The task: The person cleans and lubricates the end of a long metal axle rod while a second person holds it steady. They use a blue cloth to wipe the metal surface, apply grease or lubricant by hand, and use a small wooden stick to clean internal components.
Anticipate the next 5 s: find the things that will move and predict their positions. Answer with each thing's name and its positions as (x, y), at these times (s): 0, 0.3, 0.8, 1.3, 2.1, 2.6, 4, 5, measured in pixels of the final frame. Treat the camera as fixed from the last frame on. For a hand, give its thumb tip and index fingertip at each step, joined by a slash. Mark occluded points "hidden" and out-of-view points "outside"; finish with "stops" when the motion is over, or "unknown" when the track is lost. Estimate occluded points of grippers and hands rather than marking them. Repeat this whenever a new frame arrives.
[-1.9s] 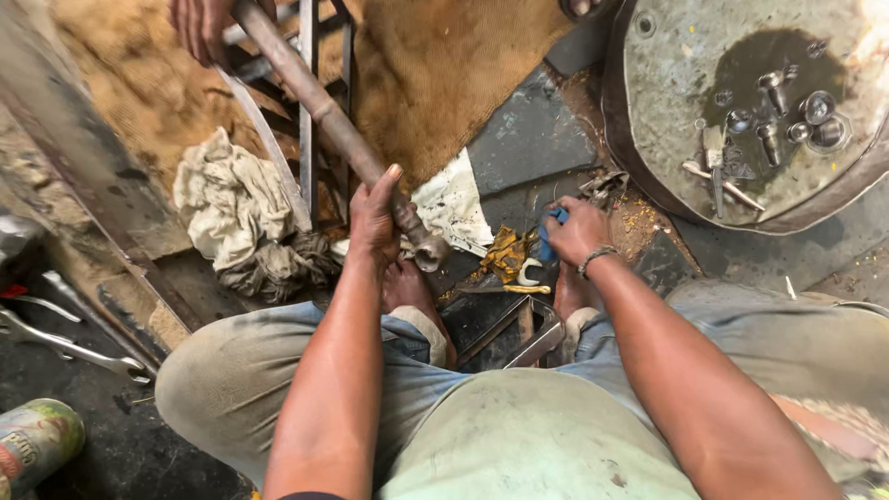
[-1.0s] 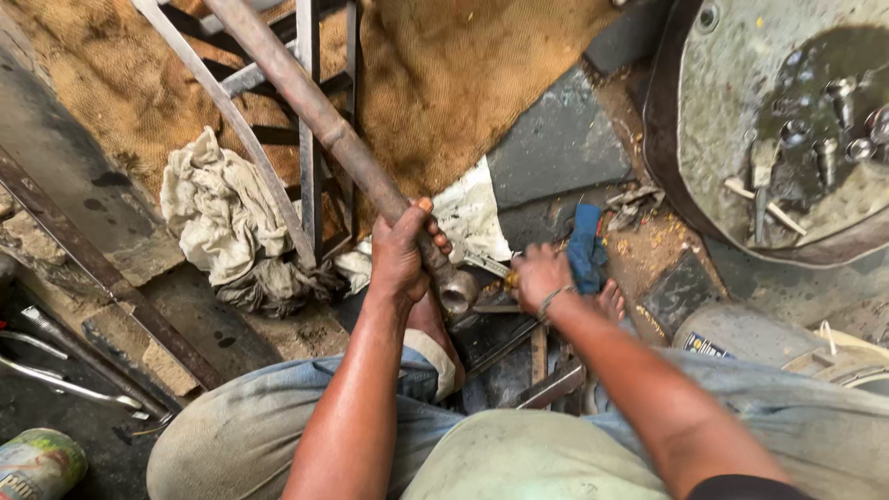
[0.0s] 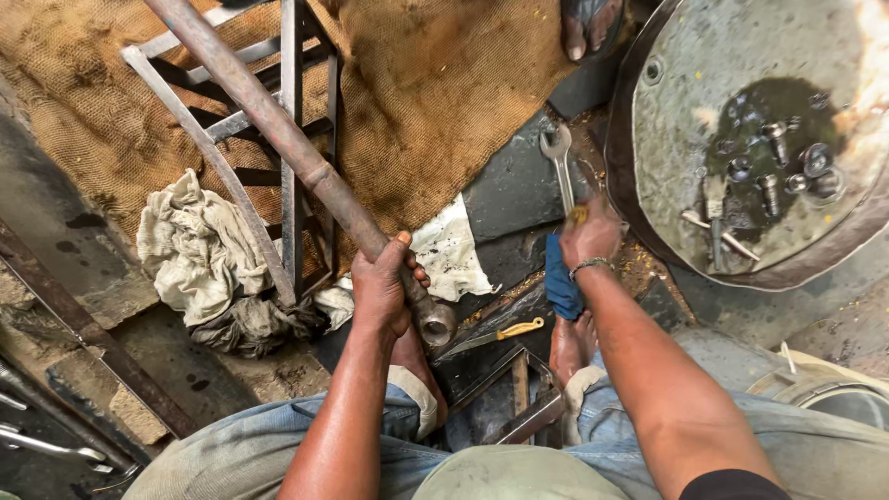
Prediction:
long rusty metal axle rod: (294, 150) (304, 151) (288, 143) (282, 143) (287, 134) (276, 127) (313, 176) (220, 118)
stained yellow rag: (579, 214) (451, 224) (537, 231) (540, 233) (521, 180) (561, 214) (535, 204) (535, 204)
steel open-ended wrench: (563, 178) (601, 191) stops
yellow-handled knife: (496, 336) (496, 336) (496, 336) (496, 336) (496, 336) (496, 336) (498, 339) (503, 367)
left hand: (405, 237)/(399, 246) (406, 237)/(402, 244) (406, 243)/(402, 255) (409, 243)/(402, 253) (414, 242)/(410, 253) (412, 238)/(408, 249) (404, 227)/(397, 242) (417, 250)/(410, 259)
right hand: (571, 214)/(585, 201) (467, 246)/(448, 228) (538, 244)/(531, 243) (551, 234)/(547, 231) (533, 191)/(520, 184) (566, 219)/(565, 215) (491, 344)/(476, 331) (457, 346)/(454, 321)

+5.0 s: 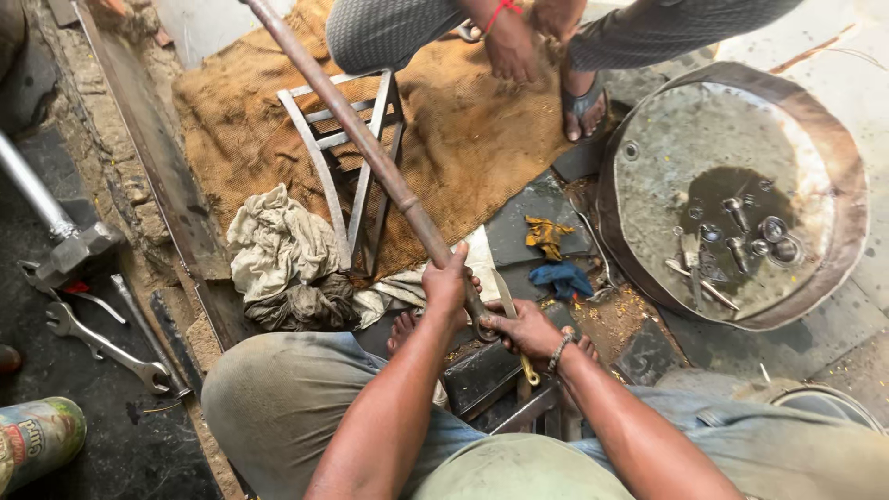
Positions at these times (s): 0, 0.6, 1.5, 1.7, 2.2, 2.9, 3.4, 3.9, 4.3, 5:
long rusty metal axle rod: (364, 142) (399, 175) (433, 191) stops
yellow-handled knife: (517, 333) (551, 298) (582, 276) (564, 276) (566, 298) (540, 353) (580, 291) (545, 304) (533, 349) (603, 327)
left hand: (464, 244)/(455, 257) (485, 252)/(490, 275) (505, 241)/(511, 249) (508, 240)/(514, 251) (510, 243)/(512, 256) (513, 244)/(514, 259) (515, 241)/(516, 254) stops
right hand: (483, 320)/(481, 310) (554, 276)/(542, 293) (564, 297)/(557, 291) (547, 299)/(546, 298) (549, 307)/(551, 312) (534, 313)/(528, 323) (558, 305)/(561, 301) (541, 315)/(549, 325) (538, 310)/(534, 322) (603, 302)/(599, 294)

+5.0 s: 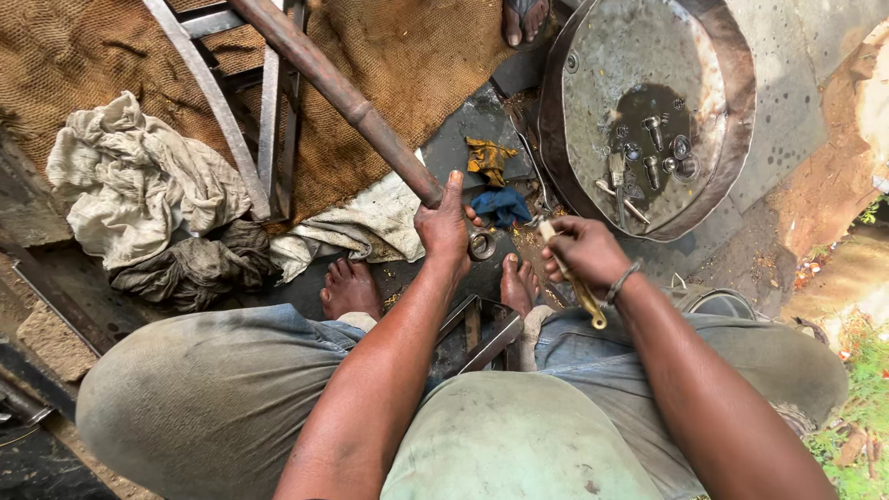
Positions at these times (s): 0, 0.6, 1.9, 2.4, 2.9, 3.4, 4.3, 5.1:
long rusty metal axle rod: (350, 104) (296, 75) (320, 80) (349, 96) (355, 101) (351, 99) (349, 97) (334, 93)
yellow-handled knife: (571, 275) (530, 241) (563, 175) (569, 230) (557, 221) (538, 200) (535, 198) (542, 228)
left hand: (456, 175)/(457, 190) (439, 192)/(439, 212) (456, 173)/(453, 192) (466, 173)/(463, 190) (464, 168)/(460, 192) (463, 169)/(458, 192) (463, 171)/(457, 191) (456, 175)/(451, 195)
right hand: (551, 241)/(542, 232) (528, 223)/(526, 213) (565, 208)/(553, 195) (535, 228)/(544, 224) (521, 225)/(515, 248) (503, 210)/(506, 226) (503, 219)/(499, 218) (505, 234)/(502, 230)

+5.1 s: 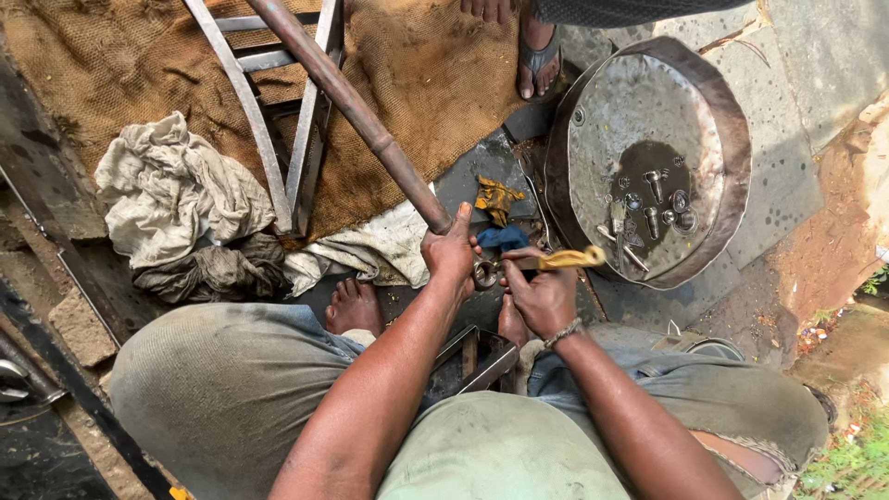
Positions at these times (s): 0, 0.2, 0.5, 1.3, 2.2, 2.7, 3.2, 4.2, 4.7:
yellow-handled knife: (542, 260) (543, 259) (540, 245) (526, 246) (545, 231) (543, 232) (544, 239) (539, 255) (527, 247)

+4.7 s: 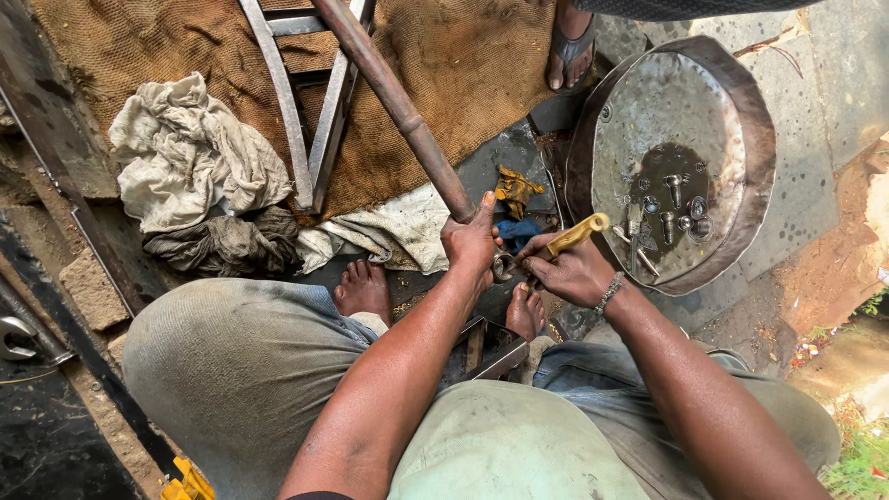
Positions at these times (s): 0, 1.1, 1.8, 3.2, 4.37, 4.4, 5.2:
yellow-handled knife: (550, 249) (563, 289) (565, 292) (563, 280) (587, 243) (590, 245) (549, 268)
right hand: (530, 262)/(522, 259) (535, 277)/(532, 271) (539, 276)/(537, 269) (539, 268)/(534, 261) (567, 259)/(564, 259) (567, 258)/(563, 258) (525, 260)/(520, 252)

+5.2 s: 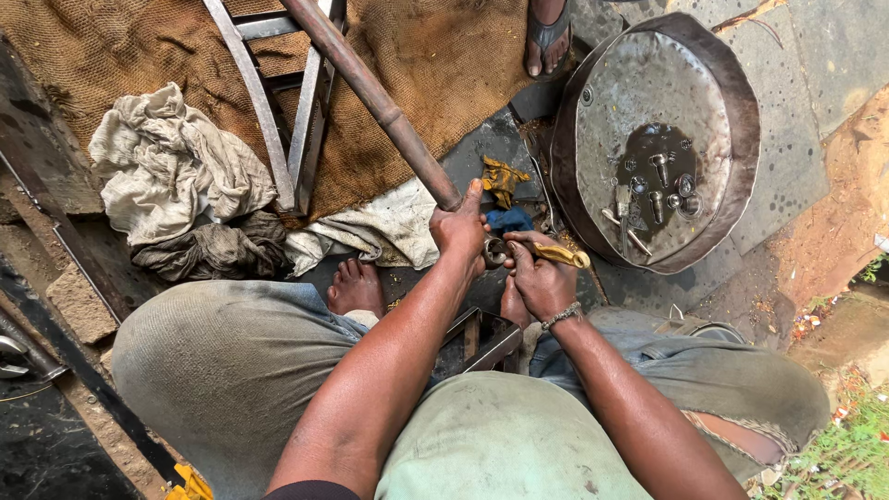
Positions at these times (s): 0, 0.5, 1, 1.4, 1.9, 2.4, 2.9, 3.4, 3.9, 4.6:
long rusty metal axle rod: (383, 108) (378, 103) (368, 98) (368, 93) (369, 98) (371, 101) (370, 101) (371, 101) (370, 100) (348, 86)
yellow-handled knife: (539, 251) (521, 247) (545, 256) (547, 256) (543, 241) (545, 236) (508, 239) (539, 241) (542, 249) hidden
left hand: (477, 184)/(468, 203) (475, 189)/(466, 206) (469, 188)/(464, 206) (471, 188)/(465, 206) (471, 188)/(465, 206) (471, 189)/(466, 205) (467, 191)/(462, 207) (469, 190)/(463, 208) (470, 194)/(465, 209) (459, 193)/(455, 213)
right hand: (514, 245)/(509, 237) (496, 253)/(491, 246) (519, 253)/(511, 244) (518, 254)/(511, 248) (515, 244)/(508, 240) (516, 244)/(511, 242) (490, 249)/(481, 249) (510, 254)/(504, 249) (518, 269)/(518, 275) (508, 243)/(508, 234)

